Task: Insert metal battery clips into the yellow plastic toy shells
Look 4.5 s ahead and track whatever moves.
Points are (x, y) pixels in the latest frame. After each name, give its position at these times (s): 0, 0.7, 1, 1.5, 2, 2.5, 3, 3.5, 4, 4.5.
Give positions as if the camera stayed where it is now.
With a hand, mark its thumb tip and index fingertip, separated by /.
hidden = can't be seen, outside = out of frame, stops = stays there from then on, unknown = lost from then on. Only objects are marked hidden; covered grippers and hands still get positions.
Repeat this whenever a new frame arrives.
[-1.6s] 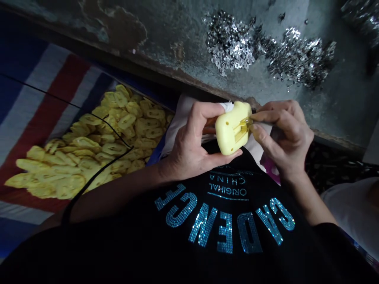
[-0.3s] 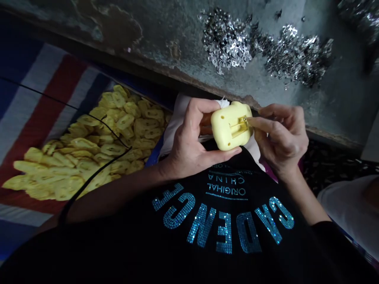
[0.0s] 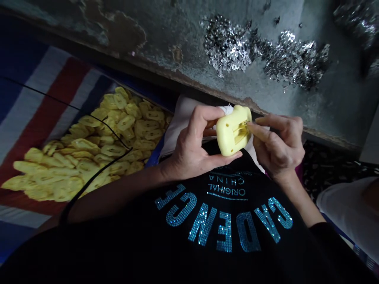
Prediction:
yellow plastic toy shell: (234, 130) (238, 120) (238, 129) (238, 122) (239, 128) (243, 129) (267, 147) (257, 128) (210, 116) (211, 115)
small metal battery clip: (245, 125) (252, 117) (250, 125) hidden hidden hidden hidden hidden hidden hidden
left hand: (238, 159)/(222, 115) (232, 157)/(222, 103) (232, 138)/(238, 108) (239, 135)/(237, 101) (241, 148)/(244, 113) (247, 152)/(248, 115) (259, 186)/(279, 132) (252, 164)/(256, 132) (204, 117)/(210, 94) (210, 108)/(212, 91)
right hand: (255, 131)/(247, 125) (260, 122)/(256, 103) (259, 128)/(256, 104) (259, 126)/(261, 124) (242, 132)/(252, 134) (247, 132)/(254, 108) (271, 149)/(287, 119) (259, 125)/(279, 93) (258, 86)/(256, 78) (284, 96)/(282, 94)

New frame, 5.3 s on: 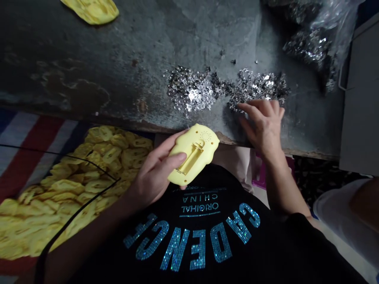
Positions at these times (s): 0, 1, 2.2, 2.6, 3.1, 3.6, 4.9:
yellow plastic toy shell: (192, 155) (190, 156) (193, 155) (200, 160) (200, 175) (200, 176) (205, 180)
small metal battery clip: hidden hidden (231, 115) (212, 163) (210, 172) (209, 170) (217, 174)
left hand: (188, 151)/(191, 132) (185, 153)/(189, 132) (189, 149)/(191, 131) (196, 160)/(202, 135) (200, 173)/(212, 148) (200, 171)/(216, 156) (208, 181)/(213, 147)
right hand: (243, 117)/(239, 106) (252, 123)/(251, 118) (233, 119)/(231, 119) (216, 167)/(211, 169) (216, 176)/(210, 177) (221, 175)/(205, 176) (228, 180)/(216, 182)

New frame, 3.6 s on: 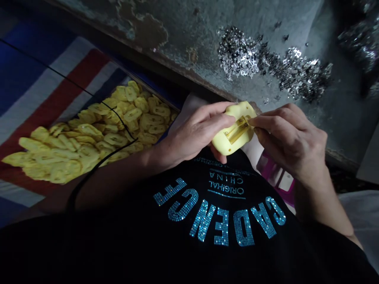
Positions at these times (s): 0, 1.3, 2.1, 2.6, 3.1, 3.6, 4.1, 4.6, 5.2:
yellow plastic toy shell: (235, 129) (237, 135) (239, 132) (242, 128) (267, 144) (270, 140) (135, 110) hidden hidden
yellow plastic toy shell: outside outside outside outside outside outside outside (197, 17) (232, 113)
small metal battery clip: (248, 121) (248, 133) (253, 130) (250, 132) hidden hidden hidden hidden hidden
left hand: (241, 118)/(252, 116) (247, 128)/(249, 109) (244, 129)/(250, 105) (244, 136)/(254, 105) (258, 180)/(281, 123) (258, 182)/(269, 137) (127, 108)/(124, 111) (132, 87)/(131, 79) (226, 116)/(222, 111)
right hand: (256, 131)/(243, 125) (255, 143)/(248, 137) (255, 138)/(251, 133) (248, 135)/(255, 105) (265, 145)/(281, 110) (270, 142)/(294, 108) (214, 15)/outside unknown

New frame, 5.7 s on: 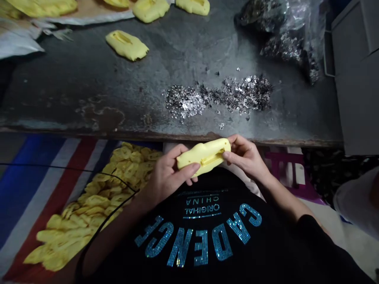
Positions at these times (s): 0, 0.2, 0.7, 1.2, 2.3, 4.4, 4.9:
yellow plastic toy shell: (204, 156) (183, 148) (175, 150) (168, 165) (171, 167) (192, 152) (156, 141)
small metal battery clip: hidden hidden (222, 125) (208, 145) (201, 151) hidden hidden
left hand: (201, 166)/(192, 160) (182, 150)/(181, 148) (181, 150)/(183, 146) (187, 157)/(183, 156) (187, 160)/(188, 155) (209, 186)/(184, 146) (157, 156)/(158, 128)
right hand: (222, 157)/(225, 146) (241, 135)/(241, 132) (223, 129)/(224, 130) (217, 150)/(203, 152) (213, 152)/(207, 138) (202, 146)/(204, 142) (225, 110)/(222, 111)

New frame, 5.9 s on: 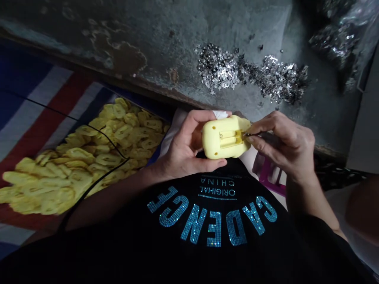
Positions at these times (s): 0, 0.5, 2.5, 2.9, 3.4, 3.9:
yellow plastic toy shell: (227, 138) (229, 137) (250, 133) (193, 118) (203, 118) (202, 120)
left hand: (227, 171)/(222, 122) (228, 173)/(223, 120) (242, 171)/(250, 137) (190, 116)/(193, 98) (201, 113)/(202, 98) (198, 116)/(201, 99)

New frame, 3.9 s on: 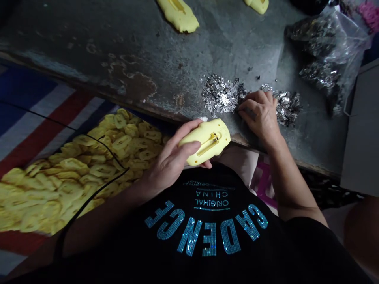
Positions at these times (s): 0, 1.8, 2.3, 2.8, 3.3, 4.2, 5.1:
yellow plastic toy shell: (204, 142) (225, 158) (224, 158) (223, 158) (224, 155) (255, 175) hidden
left hand: (201, 141)/(203, 121) (225, 156)/(228, 135) (223, 157)/(227, 135) (226, 158)/(228, 136) (226, 160)/(227, 135) (255, 216)/(259, 163) (121, 149)/(115, 141)
right hand: (241, 112)/(239, 112) (238, 155)/(237, 156) (237, 155)/(241, 152) (235, 152)/(240, 154) (234, 156)/(238, 139) (259, 170)/(268, 141) (178, 37)/(194, 22)

